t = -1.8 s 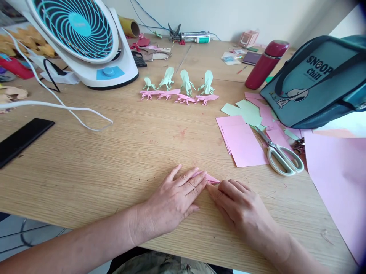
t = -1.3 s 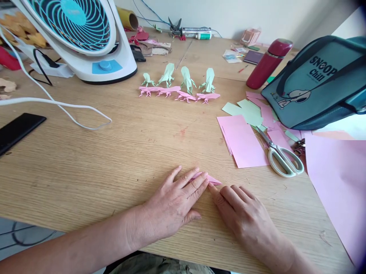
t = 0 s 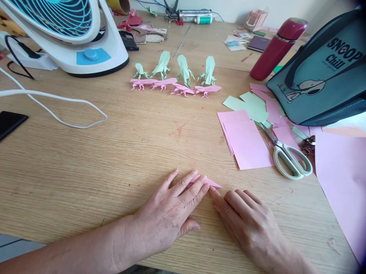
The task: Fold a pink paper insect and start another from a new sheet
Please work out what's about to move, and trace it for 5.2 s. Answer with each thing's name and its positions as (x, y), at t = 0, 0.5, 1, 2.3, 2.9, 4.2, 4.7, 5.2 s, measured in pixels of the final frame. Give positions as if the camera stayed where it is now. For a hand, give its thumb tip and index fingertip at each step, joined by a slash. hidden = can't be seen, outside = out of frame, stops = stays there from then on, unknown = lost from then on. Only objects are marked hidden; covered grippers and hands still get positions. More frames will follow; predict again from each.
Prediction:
folded pink origami paper: (208, 182) (208, 182) (208, 181) (203, 188) (201, 186) (198, 183) (198, 184) (197, 188)
left hand: (201, 222)/(209, 186) (201, 221)/(210, 185) (200, 221)/(211, 186) (198, 225)/(209, 188) (193, 217)/(204, 191) (187, 207)/(199, 191) (184, 209)/(198, 192) (175, 204)/(188, 194)
right hand: (221, 212)/(209, 193) (221, 210)/(212, 192) (222, 205)/(213, 191) (218, 204)/(204, 189) (217, 209)/(199, 193) (214, 210)/(197, 193) (215, 210)/(196, 193) (213, 206)/(197, 194)

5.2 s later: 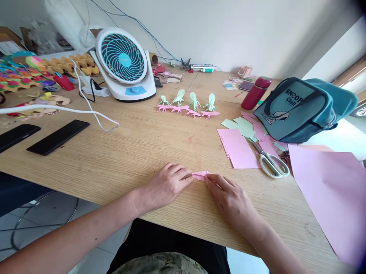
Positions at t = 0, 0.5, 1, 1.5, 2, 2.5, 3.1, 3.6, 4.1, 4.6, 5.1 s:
left hand: (187, 184)/(196, 179) (205, 180)/(203, 177) (206, 177)/(203, 177) (201, 175)/(199, 176) (200, 175)/(196, 177) (195, 173)/(196, 177) (192, 172)/(192, 177) (193, 171)/(194, 176) (189, 174)/(192, 176) (190, 172)/(192, 174) (195, 174)/(193, 174)
right hand: (213, 189)/(202, 180) (209, 182)/(206, 184) (210, 181)/(208, 183) (206, 179)/(204, 182) (203, 178)/(202, 182) (203, 177)/(200, 178) (204, 177)/(202, 180) (204, 177)/(203, 181) (204, 175)/(202, 179) (209, 186)/(197, 177) (207, 185)/(198, 178)

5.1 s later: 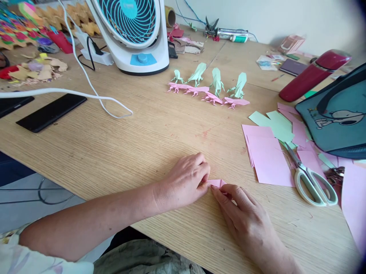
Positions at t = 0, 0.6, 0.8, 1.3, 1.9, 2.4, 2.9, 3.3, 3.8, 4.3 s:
folded pink origami paper: (217, 183) (216, 184) (216, 184) (219, 185) (217, 184) (219, 185) (218, 186) (221, 188) (222, 191) (227, 186)
left hand: (207, 182)/(205, 182) (200, 177)/(205, 181) (200, 177)/(205, 181) (208, 179)/(207, 181) (211, 181)/(207, 181) (219, 185)/(208, 181) (204, 179)/(207, 183) (203, 178)/(210, 180) (220, 195)/(213, 186) (227, 198)/(209, 195)
right hand: (222, 202)/(211, 190) (224, 205)/(212, 190) (223, 204)/(209, 190) (231, 206)/(215, 191) (229, 208)/(212, 192) (227, 207)/(209, 195) (228, 207)/(211, 198) (232, 193)/(230, 184) (228, 196)/(229, 199) (234, 195)/(235, 185)

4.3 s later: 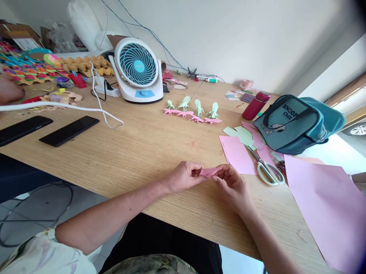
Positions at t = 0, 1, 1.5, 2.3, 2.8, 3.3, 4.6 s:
folded pink origami paper: (209, 172) (209, 165) (208, 167) (209, 175) (207, 173) (206, 175) (205, 182)
left hand: (210, 179)/(198, 181) (220, 170)/(209, 171) (217, 172)/(210, 174) (218, 168)/(212, 174) (213, 170)/(210, 171) (207, 173)/(206, 175) (203, 184)/(204, 183)
right hand: (214, 176)/(214, 171) (210, 175)/(214, 182) (211, 174)/(215, 183) (211, 174)/(217, 186) (213, 174)/(216, 185) (213, 176)/(213, 183) (212, 187)/(209, 193)

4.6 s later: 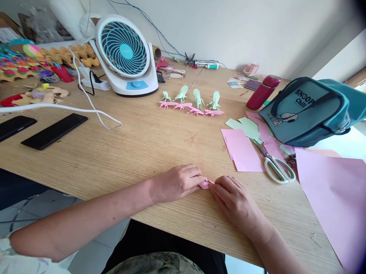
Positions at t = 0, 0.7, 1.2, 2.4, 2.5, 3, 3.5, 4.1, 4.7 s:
folded pink origami paper: (206, 183) (204, 179) (203, 179) stops
left hand: (204, 187)/(205, 184) (201, 183)/(200, 185) (202, 180)/(200, 184) (193, 175)/(194, 179) (195, 176)/(195, 180) (195, 175)/(193, 180) (200, 178)/(197, 181) (197, 175)/(194, 181) (192, 175)/(193, 179)
right hand: (214, 190)/(211, 195) (208, 187)/(203, 187) (208, 186)/(203, 187) (206, 185)/(205, 187) (206, 185)/(204, 187) (206, 182)/(206, 188) (205, 181)/(207, 188) (208, 180)/(209, 187) (210, 182)/(209, 187)

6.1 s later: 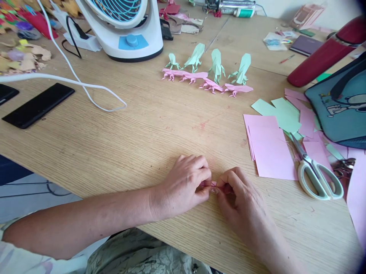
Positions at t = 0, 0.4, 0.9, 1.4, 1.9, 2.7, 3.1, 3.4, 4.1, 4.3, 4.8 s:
folded pink origami paper: (214, 186) (216, 187) (213, 185) (210, 185) (209, 185) (209, 185) (211, 185) (212, 185) (217, 187) (221, 191) (218, 190)
left hand: (210, 186)/(207, 186) (210, 186)/(208, 186) (207, 184)/(207, 186) (199, 180)/(199, 185) (193, 176)/(201, 179) (181, 198)/(201, 187) (193, 205)/(211, 182) (198, 223)/(209, 182) (206, 231)/(219, 188) (205, 228)/(219, 189) (200, 227)/(217, 191)
right hand: (219, 187)/(219, 192) (231, 201)/(215, 192) (229, 210)/(213, 190) (228, 208)/(212, 189) (226, 208)/(213, 192) (228, 209)/(212, 191) (226, 209)/(211, 190) (226, 210)/(209, 191) (231, 205)/(213, 193) (237, 198)/(221, 187) (231, 215)/(216, 195)

